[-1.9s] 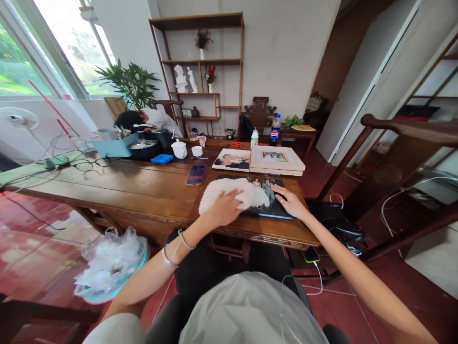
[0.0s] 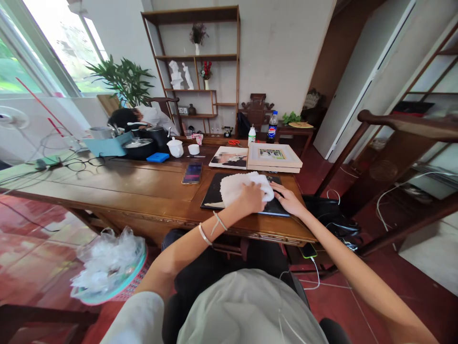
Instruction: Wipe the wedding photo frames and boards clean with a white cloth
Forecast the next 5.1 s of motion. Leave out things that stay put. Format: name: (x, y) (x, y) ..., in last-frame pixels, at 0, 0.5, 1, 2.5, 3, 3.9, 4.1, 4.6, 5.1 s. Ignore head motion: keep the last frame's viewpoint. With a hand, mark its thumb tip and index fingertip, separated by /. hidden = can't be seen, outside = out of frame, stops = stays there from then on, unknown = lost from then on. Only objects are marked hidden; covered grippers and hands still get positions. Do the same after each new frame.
white cloth: (245, 188) (260, 180) (219, 175) (211, 201) (215, 177) (232, 183) (235, 186) (244, 200) (245, 187)
left hand: (263, 202)/(261, 195) (272, 183)/(274, 182) (232, 181)/(234, 177) (220, 219)/(226, 218) (230, 182)/(230, 179) (248, 191)/(246, 188) (252, 196)/(251, 194) (261, 217)/(259, 216) (261, 202)/(260, 199)

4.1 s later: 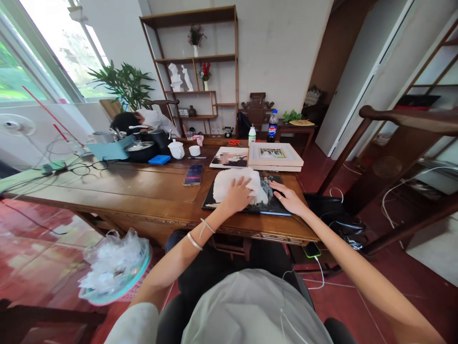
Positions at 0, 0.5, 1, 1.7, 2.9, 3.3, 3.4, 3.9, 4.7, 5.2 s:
white cloth: (236, 186) (245, 201) (246, 187) (249, 191) (229, 180) (222, 176) (220, 178) (219, 202) (208, 198) (216, 178)
left hand: (254, 196)/(252, 194) (263, 218)/(261, 216) (263, 202)/(261, 199) (272, 201)/(268, 193) unknown

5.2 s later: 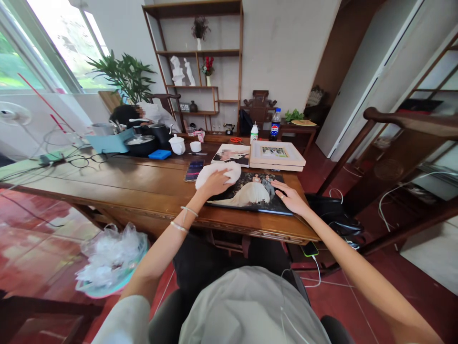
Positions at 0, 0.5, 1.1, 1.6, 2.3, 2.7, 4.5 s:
white cloth: (218, 175) (229, 202) (235, 183) (245, 191) (256, 213) (248, 182) (221, 172)
left hand: (233, 183)/(232, 181) (237, 221)/(238, 223) (250, 192)/(250, 190) (260, 203)/(261, 201) (274, 231)/(271, 224) (265, 192)/(263, 187) (229, 178)/(233, 177)

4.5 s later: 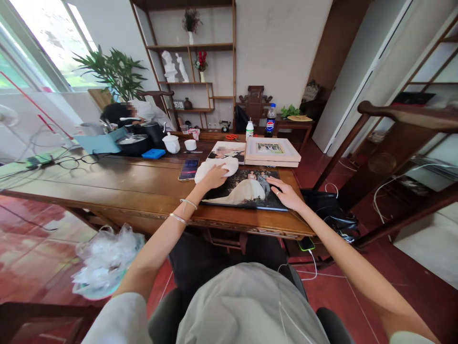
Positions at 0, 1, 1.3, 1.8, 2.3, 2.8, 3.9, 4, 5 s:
white cloth: (216, 170) (216, 173) (218, 204) (215, 169) (236, 203) (218, 175) (245, 198) (249, 210) (254, 205)
left hand: (225, 176)/(229, 175) (230, 183)/(230, 182) (230, 220)/(232, 220) (229, 174)/(227, 174) (249, 223)/(248, 221) (235, 182)/(233, 180) (267, 215)/(263, 212) (273, 230)/(267, 224) (274, 219)/(275, 210)

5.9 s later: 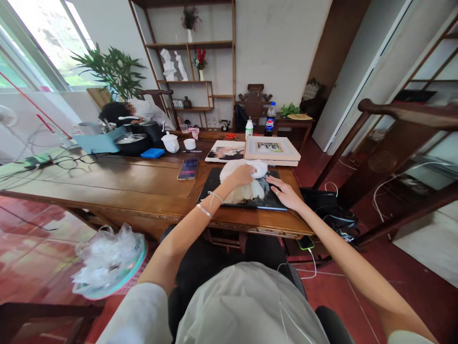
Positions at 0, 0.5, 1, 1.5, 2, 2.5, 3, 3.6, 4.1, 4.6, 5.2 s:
white cloth: (243, 172) (216, 184) (258, 171) (212, 178) (240, 185) (223, 175) (225, 200) (193, 186) (183, 183) stops
dark wedding photo board with white back: (243, 188) (243, 187) (244, 188) (243, 187) (242, 189) (243, 187) (242, 187) (241, 189) (243, 189) (246, 188) (238, 141)
left hand: (249, 177)/(252, 177) (225, 197)/(228, 199) (275, 173)/(271, 176) (221, 189)/(223, 190) (250, 197)/(253, 197) (236, 185)/(239, 183) (233, 219)/(241, 218) (203, 186)/(196, 196) (191, 188)/(188, 177) (190, 187)/(187, 175) (190, 186)/(188, 181)
right hand: (271, 186)/(263, 180) (271, 186)/(263, 180) (272, 186)/(264, 181) (271, 186)/(263, 180) (272, 186)/(264, 179) (271, 186)/(263, 180) (272, 186)/(264, 180) (219, 204)/(221, 182) (210, 204)/(212, 184) (222, 200)/(208, 187) (252, 148)/(249, 127)

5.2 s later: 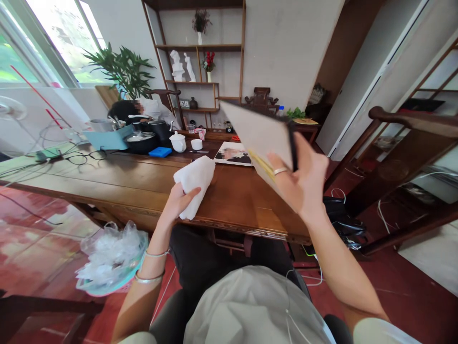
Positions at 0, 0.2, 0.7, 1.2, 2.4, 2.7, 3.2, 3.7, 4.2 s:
white cloth: (195, 183) (199, 183) (218, 191) (217, 191) (212, 189) stops
dark wedding photo board with white back: (259, 145) (305, 140) (277, 181) (273, 183) (261, 189) stops
left hand: (201, 187)/(198, 182) (206, 185)/(204, 187) (236, 215)/(225, 214) (223, 206)/(229, 207) (217, 202)/(222, 205) stops
right hand: (274, 153)/(272, 132) (319, 147)/(335, 135) (302, 180)/(317, 179) (292, 190)/(305, 183) (287, 208)/(309, 216) (285, 209)/(307, 213) (285, 209)/(307, 215) (288, 200)/(301, 209) (277, 188)/(277, 182)

